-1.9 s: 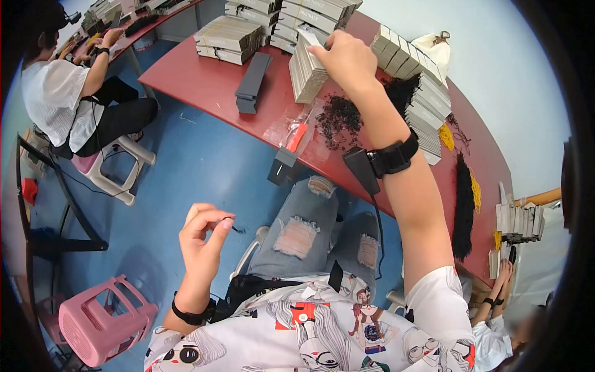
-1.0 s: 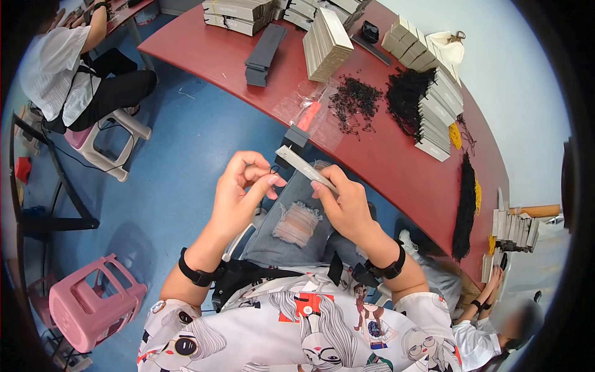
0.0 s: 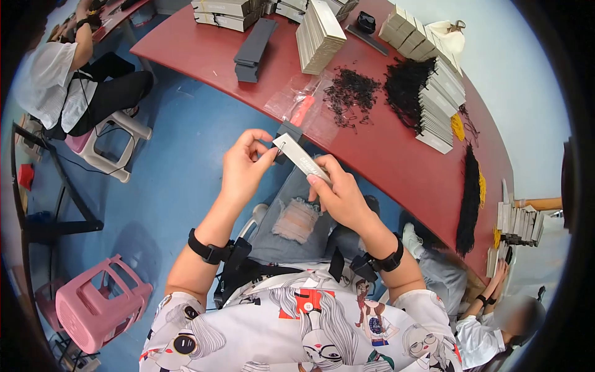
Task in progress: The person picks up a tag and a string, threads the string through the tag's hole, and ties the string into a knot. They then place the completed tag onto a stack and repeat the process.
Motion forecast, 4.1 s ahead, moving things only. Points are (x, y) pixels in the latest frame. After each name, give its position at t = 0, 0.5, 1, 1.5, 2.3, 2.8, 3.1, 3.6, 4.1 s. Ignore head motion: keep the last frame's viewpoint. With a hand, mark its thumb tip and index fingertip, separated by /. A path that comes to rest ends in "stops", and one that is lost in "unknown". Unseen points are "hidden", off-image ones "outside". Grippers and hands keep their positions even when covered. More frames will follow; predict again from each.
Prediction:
grey cardboard hang tag: (302, 159) (300, 163) (291, 169) (284, 174) (342, 203) (417, 182) (418, 207) (406, 217) (415, 252)
black string loop: (281, 149) (274, 155) (274, 159) (265, 163) (340, 169) (411, 184) (408, 196) (441, 195) (477, 215)
left hand: (270, 151)/(269, 143) (269, 156)/(259, 155) (272, 165)/(262, 170) (253, 170)/(260, 159) (323, 186)/(325, 181) (370, 176)/(374, 167) (391, 192)/(398, 172) (406, 223)/(426, 186) (418, 244)/(427, 232)
right hand: (312, 179)/(313, 170) (312, 182)/(316, 183) (297, 192)/(300, 193) (277, 195)/(279, 182) (358, 174)/(343, 171) (452, 181)/(449, 187) (434, 195)/(435, 179) (468, 203)/(459, 203) (515, 168)/(508, 158)

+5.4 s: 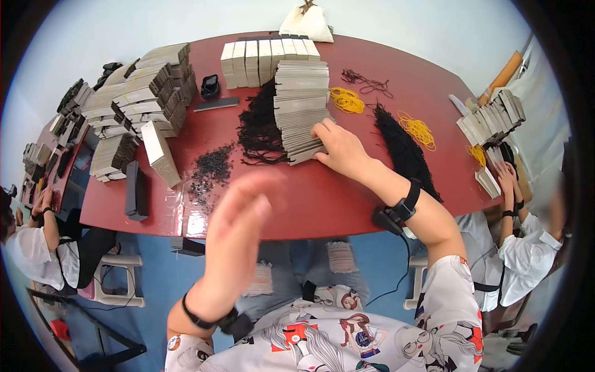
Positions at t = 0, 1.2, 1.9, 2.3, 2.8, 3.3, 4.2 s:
grey cardboard hang tag: (309, 154) (322, 165) (312, 157) (314, 158) (319, 159) stops
black string: hidden hidden hidden hidden (405, 148) (436, 141) (386, 93)
left hand: (266, 205)/(273, 175) outside (241, 315)/(244, 309) (221, 195)/(217, 191) (221, 193)/(217, 189) (218, 193)/(216, 190) (210, 194)/(214, 185)
right hand: (318, 152)/(318, 138) (327, 187)/(329, 174) (320, 157)/(319, 151) (322, 157)/(324, 146) (403, 147)/(409, 145) (436, 115)/(441, 125) (376, 55)/(383, 75)

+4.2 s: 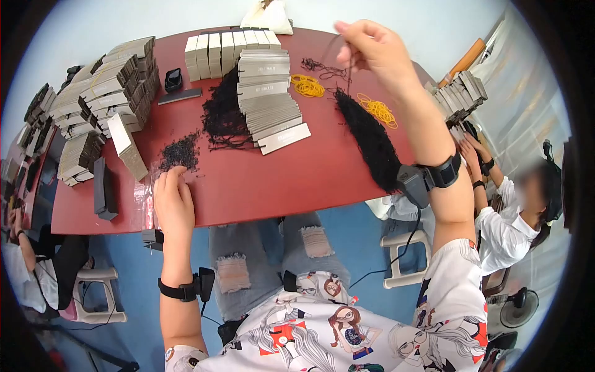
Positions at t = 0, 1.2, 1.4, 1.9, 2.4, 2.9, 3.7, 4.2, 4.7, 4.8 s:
black string: (348, 63) (354, 24) (276, 87) (308, 182) (277, 194) (311, 187) (266, 223) (264, 241) (259, 244) (258, 244)
left hand: (179, 180)/(182, 170) (183, 181)/(187, 173) (182, 180)/(185, 174) (184, 180)/(187, 173) (183, 182)/(189, 176) (189, 182)/(192, 175) (268, 239)/(260, 230) (252, 245)/(254, 238) (252, 251)/(251, 243) (250, 250)/(249, 244)
right hand: (337, 30)/(344, 48) outside (260, 29)/(275, 51) (319, 167)/(326, 163) (275, 178)/(281, 175) (262, 196)/(267, 193) (274, 217)/(269, 221) (265, 233)/(260, 235) (264, 237)/(261, 240) (262, 243)/(259, 238)

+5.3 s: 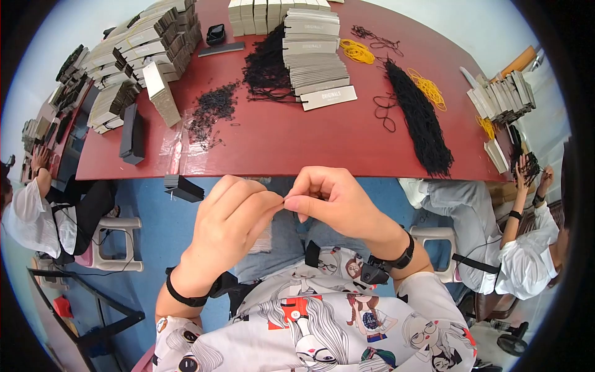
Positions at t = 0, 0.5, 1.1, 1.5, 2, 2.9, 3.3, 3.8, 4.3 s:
black string: (284, 200) (283, 202) (272, 181) (267, 180) (278, 168) (269, 175) (274, 180) (266, 182) (263, 179)
small black safety pin: hidden (279, 204) (270, 187) (266, 183) (265, 166) (268, 173) (273, 182) (266, 182) hidden
left hand: (274, 209)/(273, 200) (275, 212)/(271, 196) (263, 194)/(245, 149) (265, 193)/(256, 151) (261, 182)/(259, 176) (261, 187)/(258, 181) (267, 195)/(264, 187) (261, 185)/(262, 176) (255, 168)/(251, 167)
right hand: (289, 205)/(288, 204) (290, 201)/(287, 204) (281, 175)/(279, 174) (276, 180)/(277, 179) (282, 173)/(287, 170) (276, 178)/(281, 178) (282, 177)/(278, 176) (274, 186)/(275, 182) (271, 177)/(268, 180)

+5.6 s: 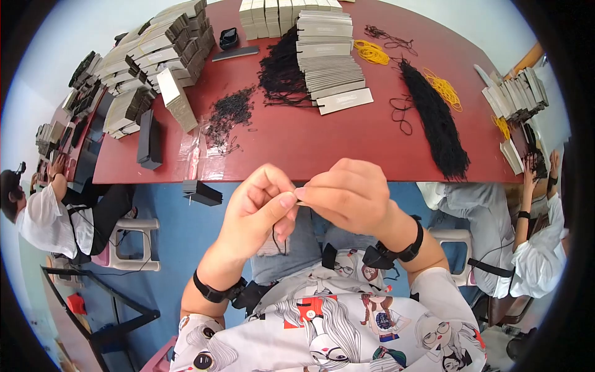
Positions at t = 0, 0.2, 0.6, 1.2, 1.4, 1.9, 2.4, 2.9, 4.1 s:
black string: (282, 232) (283, 213) (288, 192) (288, 191) (287, 193) (290, 195) (287, 190) (288, 192) (257, 202)
left hand: (287, 192)/(281, 191) (288, 194)/(281, 192) (281, 198)/(277, 193) (278, 195)/(281, 192) (278, 196)/(282, 191) (283, 199)/(281, 196) (277, 198)/(274, 188) (277, 193)/(280, 186) (213, 228)/(221, 222)
right hand: (308, 199)/(306, 193) (301, 201)/(301, 191) (296, 195)/(295, 193) (296, 191)/(295, 186) (298, 191)/(298, 181) (300, 197)/(302, 192) (299, 188)/(300, 185) (302, 191)/(304, 184) (287, 187)/(288, 185)

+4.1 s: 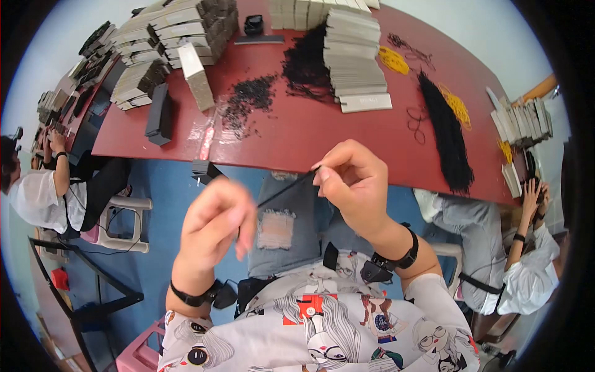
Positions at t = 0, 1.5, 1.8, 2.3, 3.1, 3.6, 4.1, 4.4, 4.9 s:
black string: (285, 189) (182, 219) (193, 206) (200, 183) (192, 184) (209, 186) (208, 184) (207, 191) (201, 200)
grey cardboard hang tag: hidden (216, 190) (216, 189) (216, 181) (216, 181) (218, 182) (220, 181) (216, 190) (209, 218)
left hand: (235, 212)/(244, 206) (184, 224)/(194, 219) (193, 211)/(200, 213) (197, 191)/(200, 190) (197, 182)/(197, 178) (207, 186)/(206, 182) (206, 187)/(208, 185) (204, 194)/(211, 195) (190, 218)/(197, 210)
right hand: (316, 177)/(318, 174) (230, 198)/(231, 190) (228, 196)/(229, 189) (228, 190)/(232, 185) (229, 190)/(232, 184) (229, 190)/(231, 179) (229, 192)/(235, 185) (224, 199)/(230, 196) (226, 223)/(212, 211)

